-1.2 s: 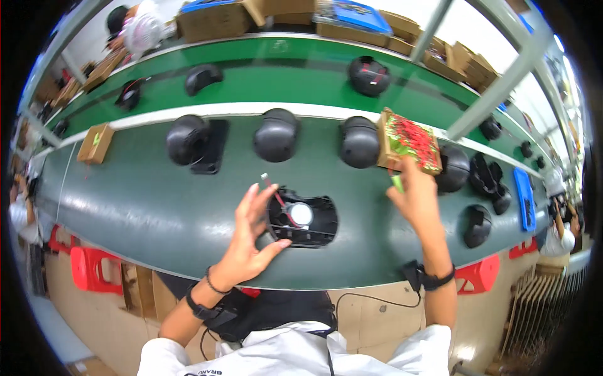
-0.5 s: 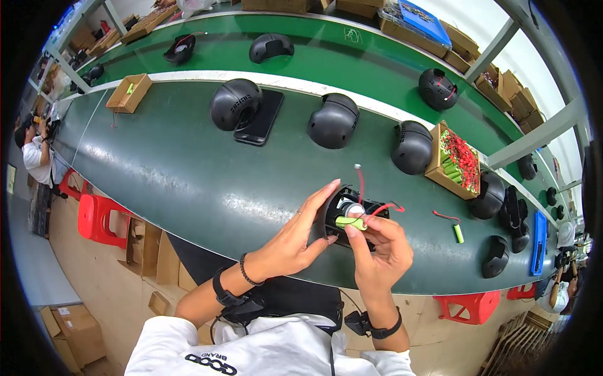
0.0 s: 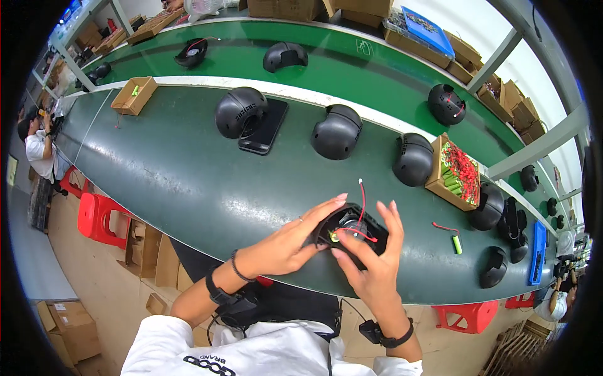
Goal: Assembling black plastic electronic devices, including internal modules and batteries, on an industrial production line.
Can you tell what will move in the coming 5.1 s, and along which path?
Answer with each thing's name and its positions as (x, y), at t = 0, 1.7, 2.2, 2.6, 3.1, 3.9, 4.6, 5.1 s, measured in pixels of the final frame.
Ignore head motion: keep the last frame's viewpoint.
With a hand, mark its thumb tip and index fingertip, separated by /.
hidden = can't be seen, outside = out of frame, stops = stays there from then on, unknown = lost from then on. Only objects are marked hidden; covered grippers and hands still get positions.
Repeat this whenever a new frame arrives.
black housing half with speaker: (351, 232) (342, 220) (328, 219) (329, 219) (347, 218) (333, 207) (299, 187) (301, 194)
green battery with red wire: (334, 236) (328, 216) (320, 224) (320, 220) (340, 213) (326, 219) (278, 186) (293, 211)
left hand: (323, 246)/(340, 193) (321, 218)/(320, 211) (305, 231)/(302, 223) (316, 238)/(313, 231) (323, 239)/(322, 210) (327, 229)/(318, 177) (290, 196)/(256, 157) (309, 218)/(261, 177)
right hand: (341, 247)/(347, 231) (345, 227)/(364, 194) (325, 241)/(344, 197) (323, 235)/(349, 194) (336, 229)/(366, 190) (353, 235)/(357, 230) (302, 255)/(311, 244) (327, 214)/(334, 206)

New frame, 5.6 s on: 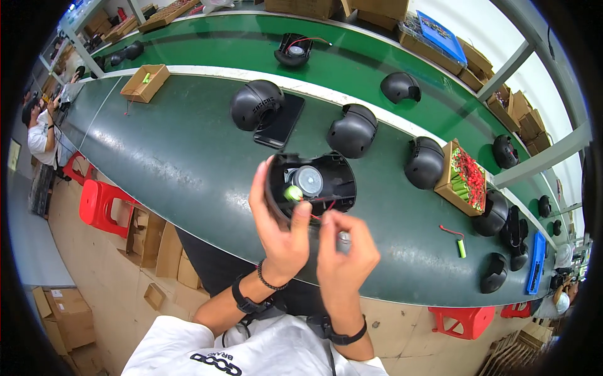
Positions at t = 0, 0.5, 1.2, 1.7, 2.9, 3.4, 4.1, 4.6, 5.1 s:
black housing half with speaker: (311, 187) (304, 194) (318, 196) (326, 216) (397, 67) (456, 121) stops
green battery with red wire: (461, 248) (461, 248) (461, 248) (461, 248) (461, 248) (461, 248) (453, 250) (367, 225) (355, 234)
black rounded cover shell: (400, 87) (400, 87) (404, 149) (362, 206) (409, 82) (443, 93) stops
black housing half with speaker: (293, 51) (293, 51) (293, 51) (293, 51) (293, 51) (393, 63) (382, 219) (378, 221) (374, 220)
left hand: (306, 201)/(260, 164) (312, 177)/(308, 152) (326, 188)/(339, 164) (338, 204)/(353, 181) (326, 48)/(312, 34) (342, 72)/(347, 56) (346, 233)/(354, 174) (355, 240)/(367, 180) (352, 246)/(370, 187)
right hand: (327, 217)/(331, 216) (397, 192)/(385, 175) (414, 149)/(422, 131) (366, 214)/(360, 185) (386, 93)/(419, 67) (462, 111)/(466, 100) (447, 253)/(461, 234) (369, 232)/(381, 216) (355, 244)/(365, 237)

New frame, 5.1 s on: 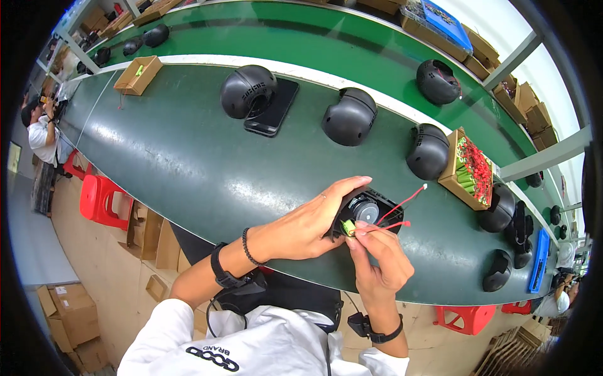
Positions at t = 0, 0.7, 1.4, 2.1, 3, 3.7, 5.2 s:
green battery with red wire: (349, 227) (328, 228) (321, 220) (345, 202) (361, 195) (340, 223) hidden
black housing half with speaker: (367, 214) (348, 236) (340, 232) (353, 212) (377, 206) (351, 214) (318, 196)
left hand: (346, 240)/(365, 177) (322, 235)/(365, 194) (306, 229)/(308, 217) (322, 225)/(331, 213) (355, 212)/(365, 152) (335, 230)/(344, 181) (336, 175)/(333, 152)
right hand: (349, 238)/(359, 231) (332, 259)/(373, 193) (326, 247)/(366, 199) (343, 224)/(380, 181) (389, 226)/(393, 220) (366, 230)/(372, 222) (414, 140)/(448, 131)

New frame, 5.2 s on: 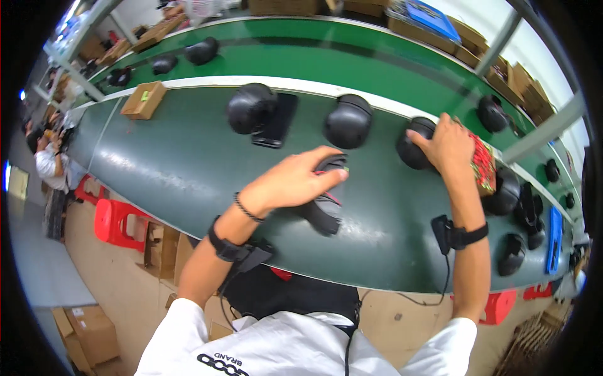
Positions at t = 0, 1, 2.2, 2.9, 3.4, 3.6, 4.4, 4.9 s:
black housing half with speaker: (323, 196) (334, 202) (330, 200) (347, 198) (342, 202) (395, 138) (412, 64) (412, 64)
black rounded cover shell: (416, 143) (420, 152) (368, 203) (373, 187) (369, 187) (423, 125) (429, 71) (429, 71)
black housing half with speaker: (202, 51) (202, 51) (202, 51) (202, 51) (202, 51) (202, 51) (262, 50) (375, 193)
left hand: (340, 176)/(336, 155) (351, 178)/(356, 163) (335, 167)/(356, 164) (318, 158)/(347, 152) (319, 155)/(353, 153) (304, 115)/(318, 99) (252, 53)/(244, 35) (331, 208)/(334, 148)
right hand: (413, 135)/(445, 122) (399, 169)/(435, 146) (362, 246)/(365, 161) (331, 233)/(398, 175) (334, 239)/(387, 170) (387, 180)/(440, 116) (439, 110)/(441, 103) (448, 145)/(460, 136)

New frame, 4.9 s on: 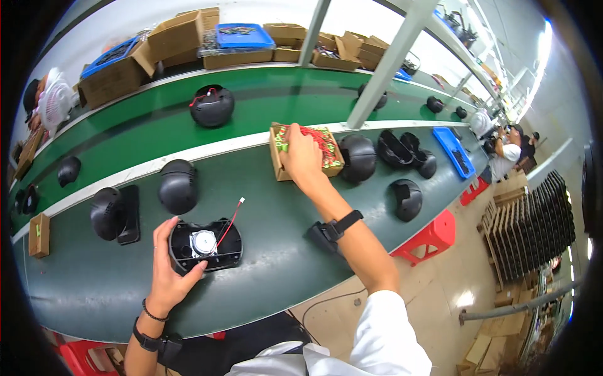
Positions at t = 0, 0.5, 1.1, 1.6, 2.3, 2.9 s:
green battery with red wire: hidden (322, 127) (287, 127) (207, 251) (203, 265) (200, 264)
left hand: (202, 267)/(176, 218) (209, 263)/(180, 216) (211, 265)/(180, 217) (216, 265)/(189, 215) (194, 280)/(185, 225) (192, 279)/(186, 270)
right hand: (285, 151)/(293, 137) (322, 124)/(327, 112) (294, 118)/(297, 96) (213, 255)/(210, 240) (218, 271)/(202, 260) (214, 272)/(197, 247)

